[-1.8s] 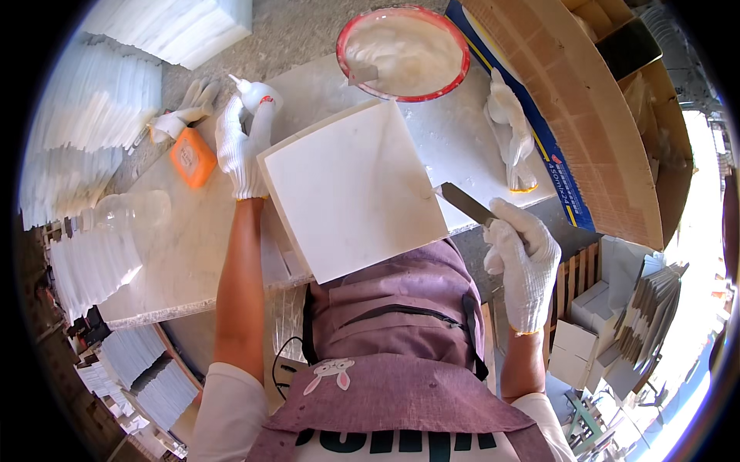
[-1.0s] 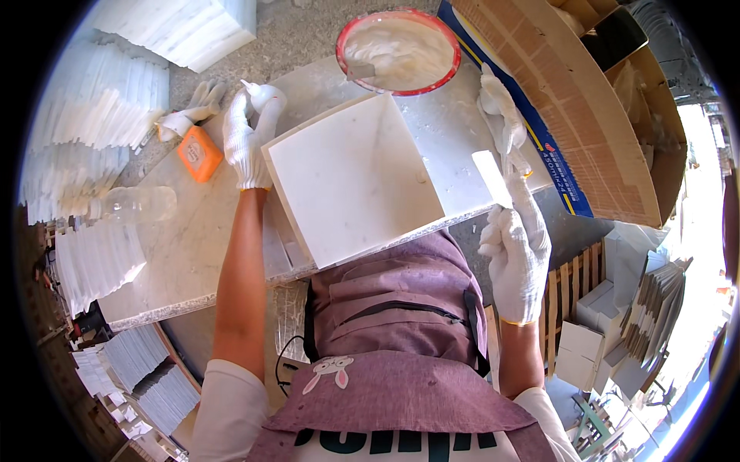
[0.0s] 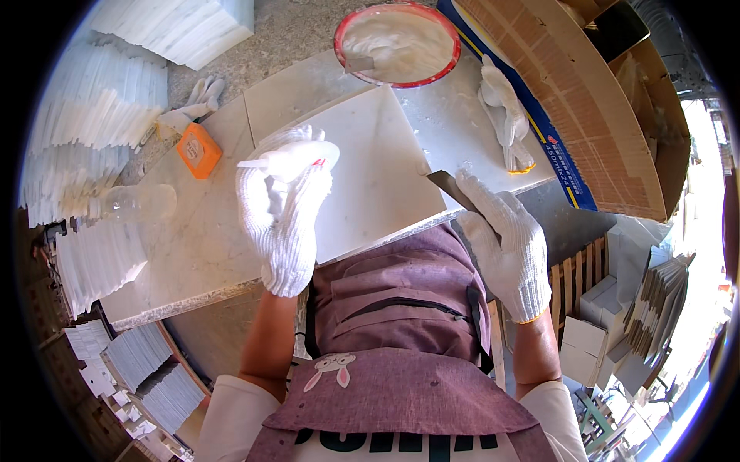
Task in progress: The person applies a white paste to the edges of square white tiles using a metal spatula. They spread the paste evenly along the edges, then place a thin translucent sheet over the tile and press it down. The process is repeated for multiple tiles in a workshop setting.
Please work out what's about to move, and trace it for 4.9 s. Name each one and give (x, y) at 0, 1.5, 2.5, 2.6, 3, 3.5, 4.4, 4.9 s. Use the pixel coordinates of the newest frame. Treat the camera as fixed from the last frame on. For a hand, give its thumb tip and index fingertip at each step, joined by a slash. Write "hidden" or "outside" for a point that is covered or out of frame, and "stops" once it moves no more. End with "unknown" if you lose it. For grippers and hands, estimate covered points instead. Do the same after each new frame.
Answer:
small white glue bottle with red label: (303, 158) (314, 156) (356, 154) (360, 156) (381, 157) (391, 158) stops
flat metal spatula blade: (454, 191) (458, 212) (447, 203) (463, 208) (484, 196) stops
left hand: (325, 173)/(283, 148) (335, 172)/(307, 140) (335, 164)/(341, 129) (338, 165)/(345, 130) (346, 162)/(371, 131) (353, 158)/(379, 132) (360, 161)/(382, 139) (362, 160)/(383, 140)
right hand: (464, 219)/(468, 177) (476, 233)/(474, 197) (466, 227)/(462, 192) (478, 233)/(475, 201) (488, 221)/(493, 190) stops

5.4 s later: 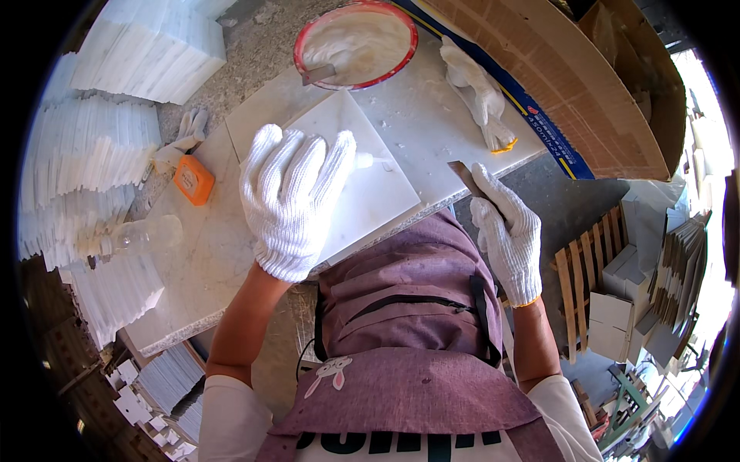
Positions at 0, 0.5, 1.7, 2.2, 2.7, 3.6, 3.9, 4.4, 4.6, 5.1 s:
small white glue bottle with red label: (358, 161) (360, 162) (221, 110) (247, 115) stops
flat metal spatula blade: (469, 181) (468, 182) (478, 167) (438, 101) (378, 75) (430, 136) (432, 167) (449, 157) (478, 139) (430, 163)
left hand: (334, 167)/(346, 144) (330, 169)/(352, 143) (228, 112)/(213, 100) (260, 125)/(242, 107) (237, 166)/(211, 146) (235, 201)/(226, 182) (305, 206)/(294, 178) (391, 187)/(376, 125) (396, 151)/(384, 97) (340, 182)/(331, 139)
right hand: (477, 207)/(477, 174) (475, 207)/(477, 175) (487, 192)/(488, 158) (456, 131)/(452, 96) (392, 70)/(389, 61) (455, 141)/(445, 122) (458, 179)/(451, 153) (472, 183)/(470, 151) (490, 180)/(491, 140) (467, 186)/(459, 156)

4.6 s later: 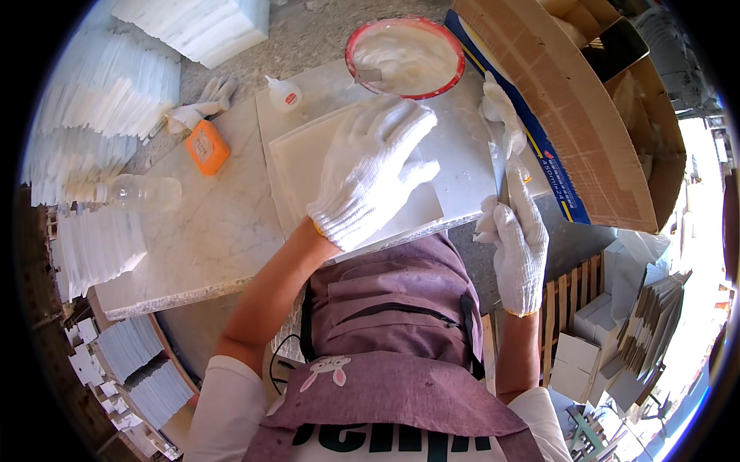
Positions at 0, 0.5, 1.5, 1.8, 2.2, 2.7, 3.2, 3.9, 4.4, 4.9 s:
flat metal spatula blade: (498, 171) (454, 184) (460, 139) (401, 152) (393, 158) (390, 154) (398, 168) (400, 144) (390, 157) (390, 156)
left hand: (425, 167)/(429, 115) (370, 184)/(373, 141) (464, 324)/(492, 272) (422, 287)/(437, 257) (407, 262)/(418, 242) (408, 244)/(423, 232) (409, 238)/(426, 226) (405, 236)/(424, 226) (407, 238)/(425, 227) (402, 238)/(418, 225)
right hand: (503, 209)/(508, 174) (482, 211)/(481, 182) (487, 171)/(481, 145) (445, 161)/(428, 145) (443, 166)/(422, 144) (439, 167)/(421, 148) (448, 185)/(430, 163) (447, 154)/(428, 136) (439, 166)/(421, 149) (440, 164)/(420, 147)

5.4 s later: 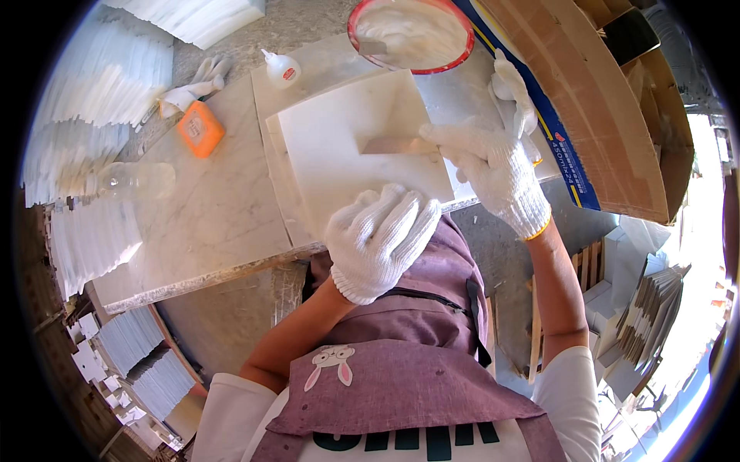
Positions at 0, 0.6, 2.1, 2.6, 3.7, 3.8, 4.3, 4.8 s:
flat metal spatula blade: (400, 146) (448, 195) (290, 146) (351, 177) (369, 183) (367, 182) (364, 190) (366, 191)
flat metal spatula blade: (372, 47) (372, 47) (372, 47) hidden (397, 192) (373, 197) (372, 182) (383, 191)
left hand: (414, 215)/(431, 204) (407, 227)/(421, 214) (323, 191)/(317, 169) (319, 212)/(323, 189) (344, 226)/(323, 176) (340, 224)/(324, 183) (341, 228)/(327, 211) (339, 231)/(324, 213)
right hand: (451, 152)/(430, 132) (493, 205)/(474, 184) (455, 133)/(438, 85) (390, 54)/(382, 45) (427, 208)/(432, 175) (406, 218)/(395, 183) (381, 232)/(377, 194) (399, 225)/(390, 184)

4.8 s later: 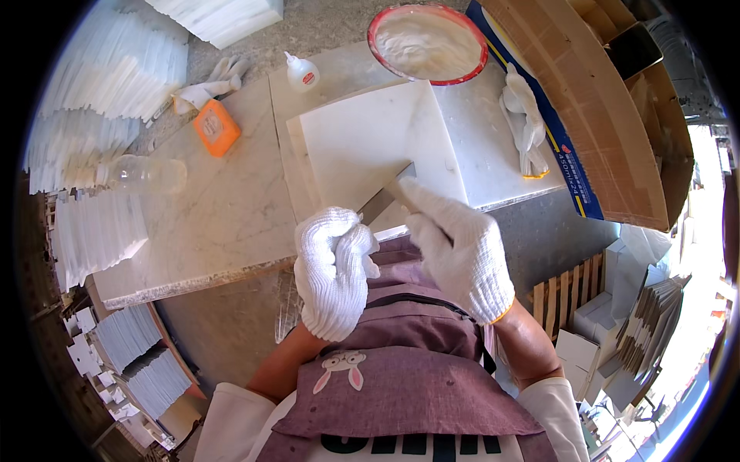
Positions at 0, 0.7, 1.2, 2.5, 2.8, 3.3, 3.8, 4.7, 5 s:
flat metal spatula blade: (385, 195) (386, 197) (386, 197) (392, 206) (384, 209) (392, 115) (399, 38) (387, 35) (387, 35)
flat metal spatula blade: (404, 195) (398, 192) (405, 197) (383, 237) (380, 244) (498, 186) (542, 182) (444, 54) (440, 58)
left hand: (357, 233)/(343, 216) (363, 240)/(350, 221) (359, 240)/(346, 220) (350, 256)/(363, 232) (340, 256)/(349, 237) (342, 185)/(340, 146) (376, 26)/(374, 25) (219, 116)/(217, 93) (249, 148)/(243, 123)
right hand: (416, 230)/(409, 190) (420, 221)/(410, 183) (418, 224)/(419, 174) (405, 274)/(396, 232) (405, 278)/(400, 232) (494, 236)/(506, 187) (522, 224)/(536, 186) (467, 74)/(463, 65) (457, 71)/(454, 65)

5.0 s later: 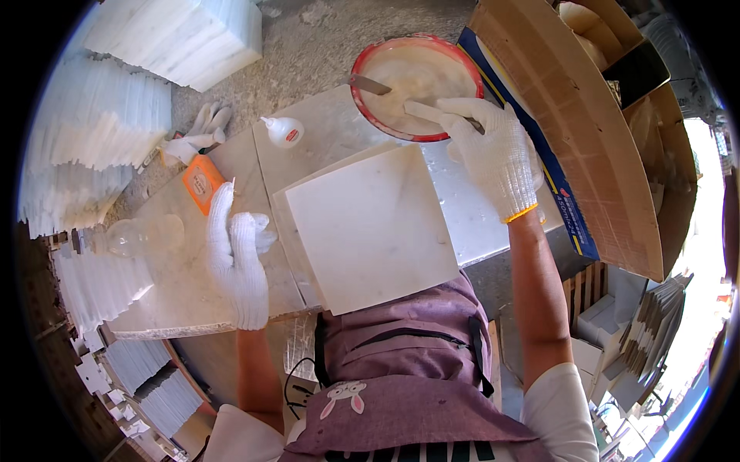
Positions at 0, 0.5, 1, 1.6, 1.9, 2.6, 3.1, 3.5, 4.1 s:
flat metal spatula blade: (429, 113) (461, 141) (470, 282) (472, 248) (467, 239) (465, 220) (435, 210) (434, 197) (438, 181)
left hand: (240, 218)/(231, 189) (255, 234)/(243, 199) (360, 277)/(363, 256) (367, 276)/(369, 259) stops
right hand: (448, 120)/(445, 109) (492, 159)/(485, 142) (491, 303)/(491, 280) (487, 276)/(495, 254) (482, 268)/(491, 249) (487, 252)/(487, 223) (466, 231)/(462, 214) (467, 219)/(460, 205) (475, 201)/(469, 183)

